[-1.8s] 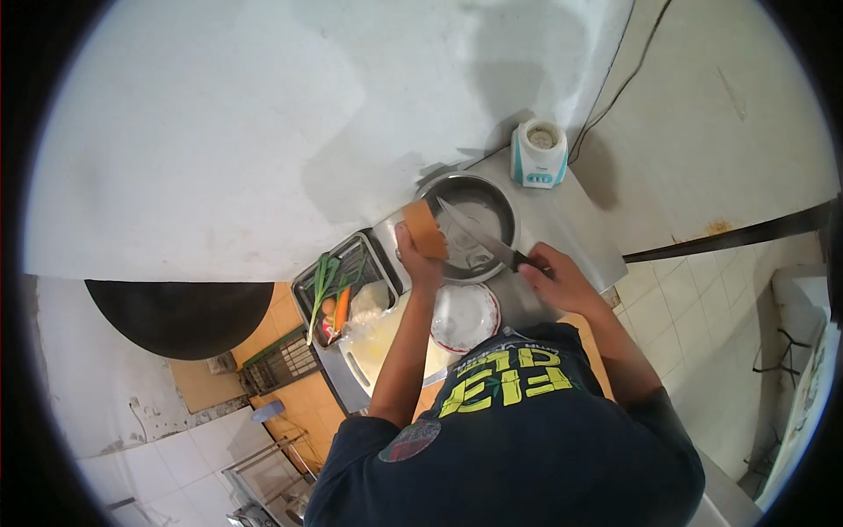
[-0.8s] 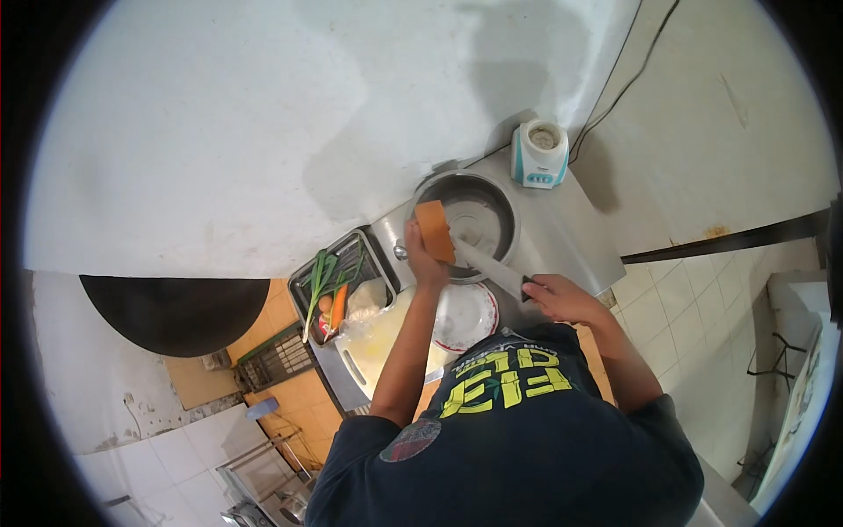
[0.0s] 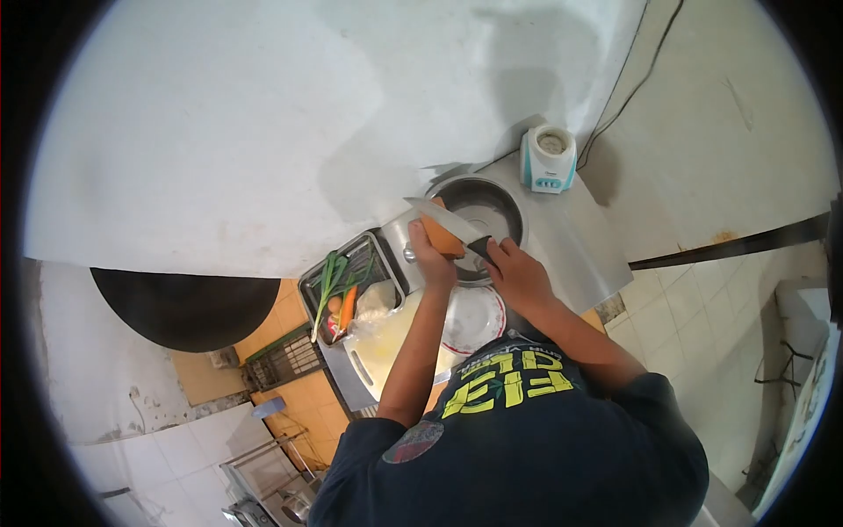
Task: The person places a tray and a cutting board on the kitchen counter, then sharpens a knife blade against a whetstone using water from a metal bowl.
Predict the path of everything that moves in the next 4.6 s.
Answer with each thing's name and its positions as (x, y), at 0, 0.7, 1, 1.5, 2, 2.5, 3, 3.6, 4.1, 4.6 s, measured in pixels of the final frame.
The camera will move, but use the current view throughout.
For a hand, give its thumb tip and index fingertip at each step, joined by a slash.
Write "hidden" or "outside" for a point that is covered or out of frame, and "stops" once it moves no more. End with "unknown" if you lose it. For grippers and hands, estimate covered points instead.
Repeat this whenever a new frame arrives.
kitchen knife with black handle: (460, 229) (508, 252) (461, 222) (479, 264) (515, 244) (459, 232) (513, 270) (475, 224) (484, 269) (518, 248)
orange and dark grey whetstone: (443, 231) (432, 219) (450, 231) (442, 230) (439, 226) (445, 232) (445, 230) (456, 241) (444, 233) (440, 231)
left hand: (416, 226)/(430, 221) (410, 217)/(426, 215) (425, 223)/(440, 216) (417, 226)/(432, 222) (415, 220)/(431, 217) (419, 226)/(433, 222) (420, 228)/(432, 225) (433, 233)/(447, 227) (420, 230)/(436, 226) (416, 228)/(431, 223)
right hand: (489, 267)/(492, 246) (541, 288)/(544, 277) (487, 244)/(486, 254) (505, 280)/(505, 293) (542, 269)/(546, 271) (488, 270)/(490, 252) (546, 310)/(545, 288) (501, 239)/(499, 255) (512, 281)/(516, 297) (544, 264)/(551, 266)

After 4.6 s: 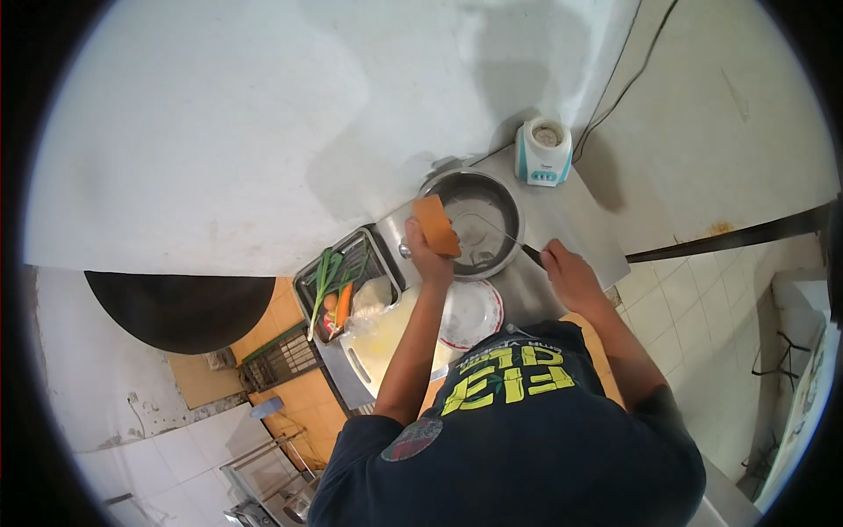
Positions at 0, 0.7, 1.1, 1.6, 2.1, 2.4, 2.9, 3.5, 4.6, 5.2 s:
kitchen knife with black handle: (515, 241) (473, 251) (522, 254) (506, 235) (494, 223) (496, 225) (513, 232) (522, 221) (504, 247) (496, 228)
orange and dark grey whetstone: (436, 225) (432, 221) (435, 217) (467, 224) (458, 223) (460, 214) (455, 227) stops
left hand: (412, 223)/(427, 218) (408, 220)/(425, 215) (422, 210)/(422, 206) (475, 232)/(458, 220) (461, 223)/(448, 213) (469, 214)/(460, 199) (499, 229)/(488, 205) (483, 223)/(492, 230) (420, 210)/(456, 207) (463, 239)/(484, 234)
right hand: (542, 257)/(549, 259) (503, 286)/(509, 275) (546, 285)/(557, 277) (524, 263)/(534, 253) (502, 234)/(511, 234) (510, 230)/(517, 238) (530, 237)/(535, 248) (549, 235)/(547, 244) (528, 260)/(531, 262) (512, 245)/(516, 236)

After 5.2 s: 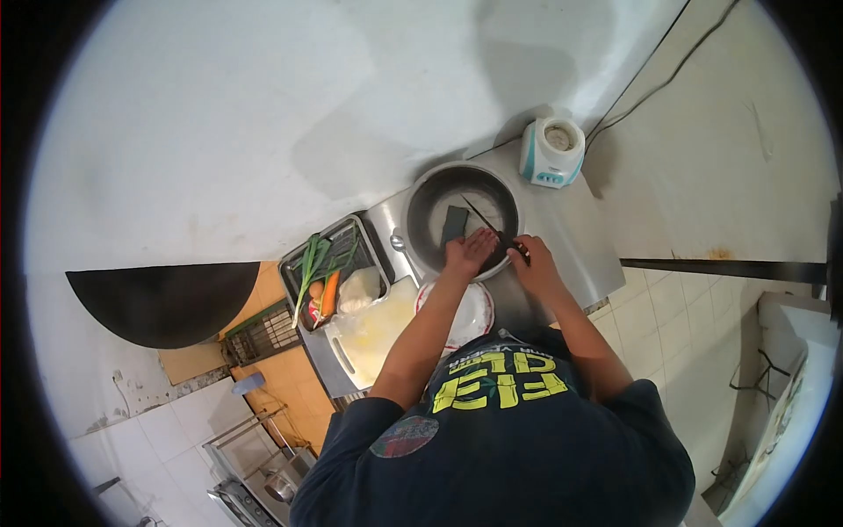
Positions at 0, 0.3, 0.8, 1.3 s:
kitchen knife with black handle: (497, 232) (501, 235) (498, 248) (496, 256)
left hand: (459, 235)/(481, 230) (471, 233)/(481, 220) (479, 249)/(471, 212) (480, 260)/(468, 223)
right hand: (511, 252)/(516, 242) (516, 249)/(514, 253) (520, 260)/(519, 269) (520, 282)/(524, 269)

